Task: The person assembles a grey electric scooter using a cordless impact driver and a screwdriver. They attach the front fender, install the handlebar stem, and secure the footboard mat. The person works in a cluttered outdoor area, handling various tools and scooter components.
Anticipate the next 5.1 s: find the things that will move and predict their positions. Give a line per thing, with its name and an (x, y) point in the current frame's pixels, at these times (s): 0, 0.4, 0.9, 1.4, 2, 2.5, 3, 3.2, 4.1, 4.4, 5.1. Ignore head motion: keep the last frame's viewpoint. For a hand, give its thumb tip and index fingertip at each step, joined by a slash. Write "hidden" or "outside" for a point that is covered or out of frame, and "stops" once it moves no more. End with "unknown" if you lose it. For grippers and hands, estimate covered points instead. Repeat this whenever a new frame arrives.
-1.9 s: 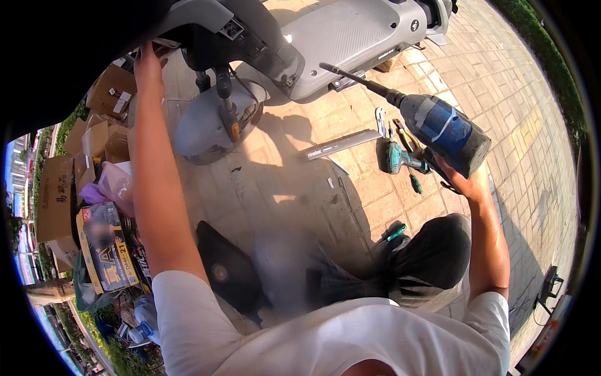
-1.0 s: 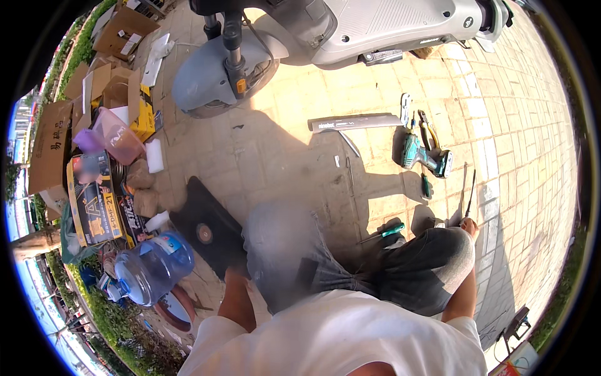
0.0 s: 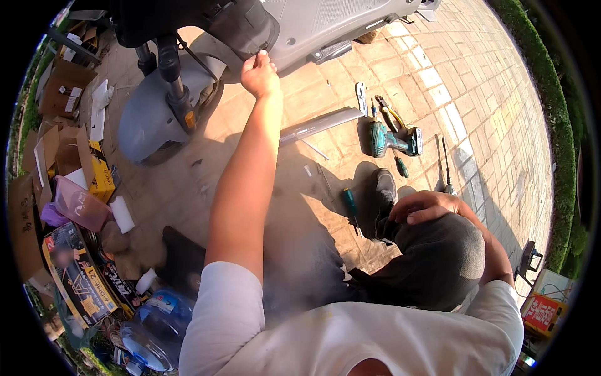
long grey ninebot trim panel: (319, 124) (319, 124) (319, 124) (319, 124) (305, 130) (303, 116) (262, 43) (275, 47) (213, 105) (223, 120) (205, 41)
left hand: (263, 50)/(263, 54) (251, 55)/(238, 60) (250, 66)/(223, 66) (260, 82)/(255, 81) (274, 149)/(264, 146) (291, 142)/(272, 103) (189, 96)/(196, 78) (184, 98)/(197, 80) (215, 116)/(190, 115) (223, 152)/(199, 147) (207, 39)/(192, 36)
right hand: (415, 223)/(396, 217) (397, 200)/(379, 203) (370, 147)/(356, 150) (349, 155)/(340, 155) (339, 126)/(332, 114) (350, 88)/(352, 81) (335, 46)/(342, 19) (334, 50)/(337, 14) (268, 88)/(257, 80) (271, 93)/(258, 82) (270, 62)/(259, 61)

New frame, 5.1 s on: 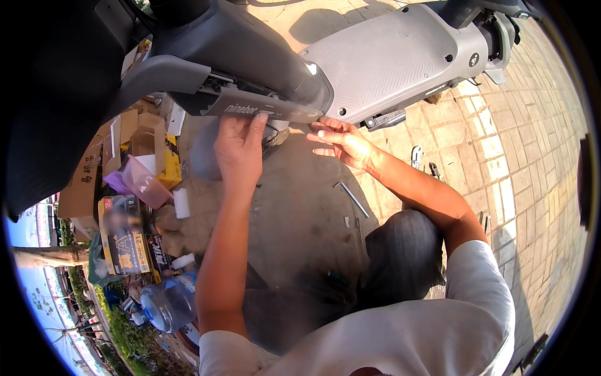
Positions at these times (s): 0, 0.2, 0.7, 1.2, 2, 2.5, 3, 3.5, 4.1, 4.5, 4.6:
long grey ninebot trim panel: (265, 109) (262, 104) (262, 101) (263, 99) (252, 103) (241, 98) (233, 89) (259, 94) (257, 98) stops
left hand: (261, 118)/(250, 110) (260, 109)/(248, 103) (260, 106)/(233, 101) (268, 105)/(257, 106) (281, 96)/(267, 84) (286, 99)/(269, 91) (298, 115)/(263, 94) (295, 113)/(259, 92) (290, 114)/(256, 94) (298, 121)/(292, 122) (277, 157)/(275, 160)
right hand: (321, 133)/(319, 121) (319, 134)/(316, 121) (318, 132)/(314, 119) (325, 129)/(319, 119) (270, 257)/(279, 250) (289, 180)/(290, 164) (274, 170)/(275, 158) (334, 194)/(337, 185) (338, 185)/(343, 179) (445, 201)/(448, 195) (454, 209)/(459, 198)

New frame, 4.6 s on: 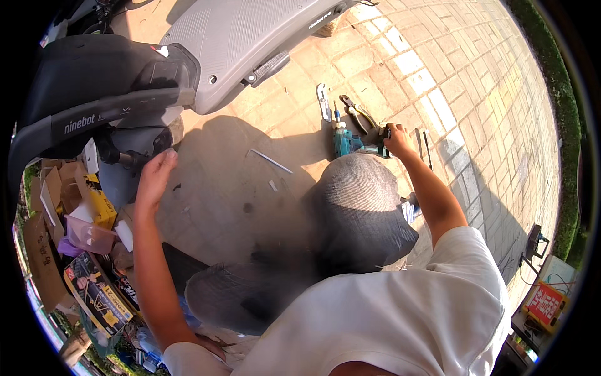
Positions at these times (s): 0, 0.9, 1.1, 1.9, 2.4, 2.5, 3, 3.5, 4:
black footboard mat with bear logo: (183, 265) (202, 284) (195, 289) (158, 281) (279, 5) outside outside outside outside
left hand: (169, 153)/(172, 155) (227, 307)/(242, 306) (212, 318)/(223, 317) (156, 367)/(143, 364) (145, 76)/(141, 77) (176, 19)/(164, 29) (215, 44)/(185, 38) (220, 87)/(212, 92) (205, 75)/(195, 73)
right hand: (384, 137)/(386, 124) (401, 131)/(405, 124) (346, 93)/(349, 88) (253, 209)/(240, 192) (403, 3)/(396, 7) outside outside outside outside

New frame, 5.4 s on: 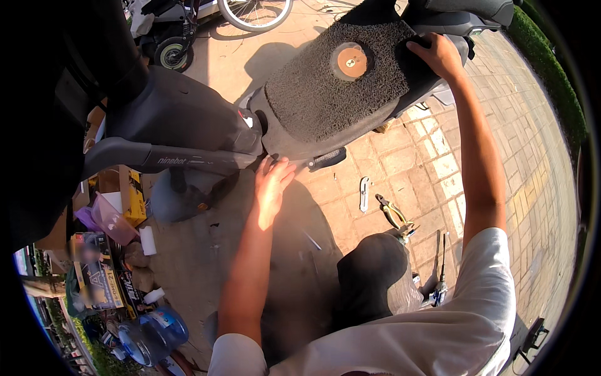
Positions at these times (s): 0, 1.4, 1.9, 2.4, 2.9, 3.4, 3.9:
black footboard mat with bear logo: (340, 80) (329, 66) (335, 54) (355, 115) (287, 62) (317, 100) (310, 104)
left hand: (284, 160)/(283, 158) (280, 152)/(274, 141) (272, 138)/(244, 111) (330, 163)/(314, 116) (295, 92)/(285, 82) (311, 160)/(307, 156) (311, 163)/(299, 127)
right hand: (409, 45)/(420, 43) outside outside (331, 21)/outside (383, 50)/(395, 29) (371, 121)/(380, 108) (342, 83)/(348, 63)

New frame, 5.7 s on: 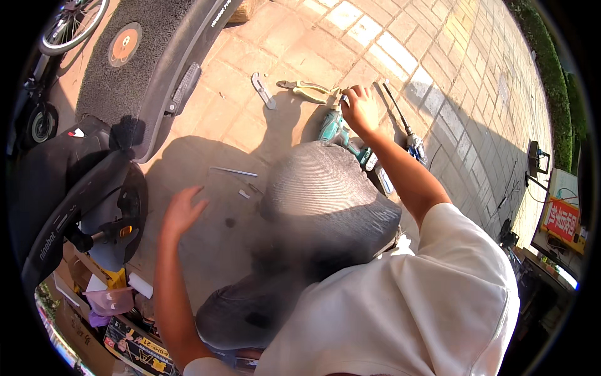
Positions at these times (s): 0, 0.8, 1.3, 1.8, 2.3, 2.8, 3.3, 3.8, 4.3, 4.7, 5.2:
blue impact wrench with long bit: (415, 147) (415, 147) (415, 147) (415, 147) (415, 147) (415, 147) (415, 147) (415, 147) (415, 147) (415, 147) (402, 177)
teal cordless impact driver: (336, 130) (336, 130) (336, 130) (336, 130) (336, 130) (332, 130) (394, 132) (415, 156) (412, 154) (414, 154) (394, 116)
yellow-handled pliers: (306, 90) (264, 83) (256, 94) (390, 146) (276, 134) (257, 166) (238, 162) (242, 160) (274, 158) (270, 161) (264, 165)
flat silver utility knife: (263, 90) (262, 97) (244, 98) (379, 139) (265, 126) (243, 140) (222, 135) (230, 133) (267, 137) (269, 134) (246, 127)
silver hex key: (235, 171) (250, 176) (247, 174) (240, 175) (255, 112) (231, 119) (211, 119) (221, 115) (258, 124) (264, 116) (245, 111)
small green-handled screwdriver: hidden hidden hidden hidden hidden hidden (346, 155) (346, 155) (309, 148) (276, 155) (267, 152)
left hand: (204, 201)/(200, 186) (232, 175)/(235, 175) (259, 183)/(250, 188) (254, 185)/(251, 188) (264, 130)/(270, 132) (240, 141)/(248, 145) (219, 138)/(226, 140) (228, 138)/(234, 140) (268, 139)/(271, 148) (270, 143)/(273, 149) (253, 139)/(253, 138)
right hand: (342, 103)/(344, 94) (268, 96)/(278, 80) (264, 102)/(267, 92) (382, 156)/(379, 150) (279, 147)/(278, 141) (340, 153)/(347, 130) (382, 154)/(401, 149) (406, 163)/(416, 168) (310, 161)/(312, 152) (404, 160)/(420, 159) (396, 133)/(403, 118)

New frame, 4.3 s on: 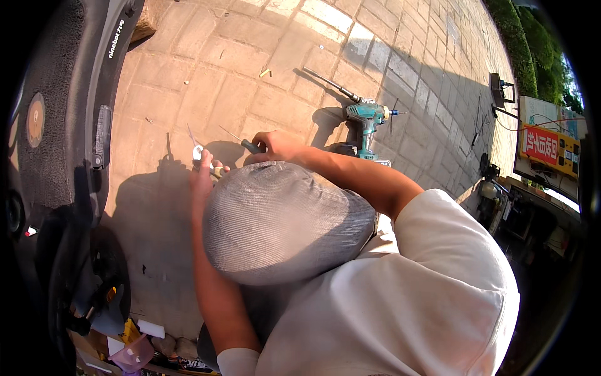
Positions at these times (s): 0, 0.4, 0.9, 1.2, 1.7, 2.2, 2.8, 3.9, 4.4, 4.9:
blue impact wrench with long bit: (368, 103) (368, 103) (362, 148) (365, 132) hidden hidden hidden (194, 235) outside outside
teal cordless impact driver: (366, 120) (369, 118) (337, 83) (334, 90) (367, 100) (402, 112) hidden (166, 148) outside outside
yellow-handled pliers: (216, 171) (213, 177) (209, 185) (171, 218) (184, 317) (202, 314) (199, 329) (284, 358) outside (570, 219)
flat silver utility knife: (198, 155) (197, 153) (179, 155) (139, 178) (130, 282) (139, 291) (132, 314) (231, 349) outside (554, 225)
silver hex key: (193, 137) (195, 128) (172, 131) (132, 147) (99, 257) (109, 280) (103, 310) (199, 345) outside (543, 233)
small green-handled screwdriver: (251, 147) (217, 167) (206, 168) (166, 196) (170, 311) (182, 314) (176, 336) (255, 367) outside (556, 236)
left hand: (206, 152)/(213, 159) (208, 156)/(214, 160) (188, 159)/(189, 157) (151, 181)/(154, 179) (148, 292)/(150, 279) (156, 304)/(156, 283) (149, 324)/(153, 314) (235, 354)/(238, 349) outside (553, 231)/(554, 223)
right hand: (257, 160)/(257, 148) (360, 127)/(378, 120) (345, 100)/(348, 82) (350, 104)/(340, 88) (360, 107)/(350, 95) (393, 130)/(390, 113) (355, 127)/(350, 108) (230, 138)/(205, 109) outside outside

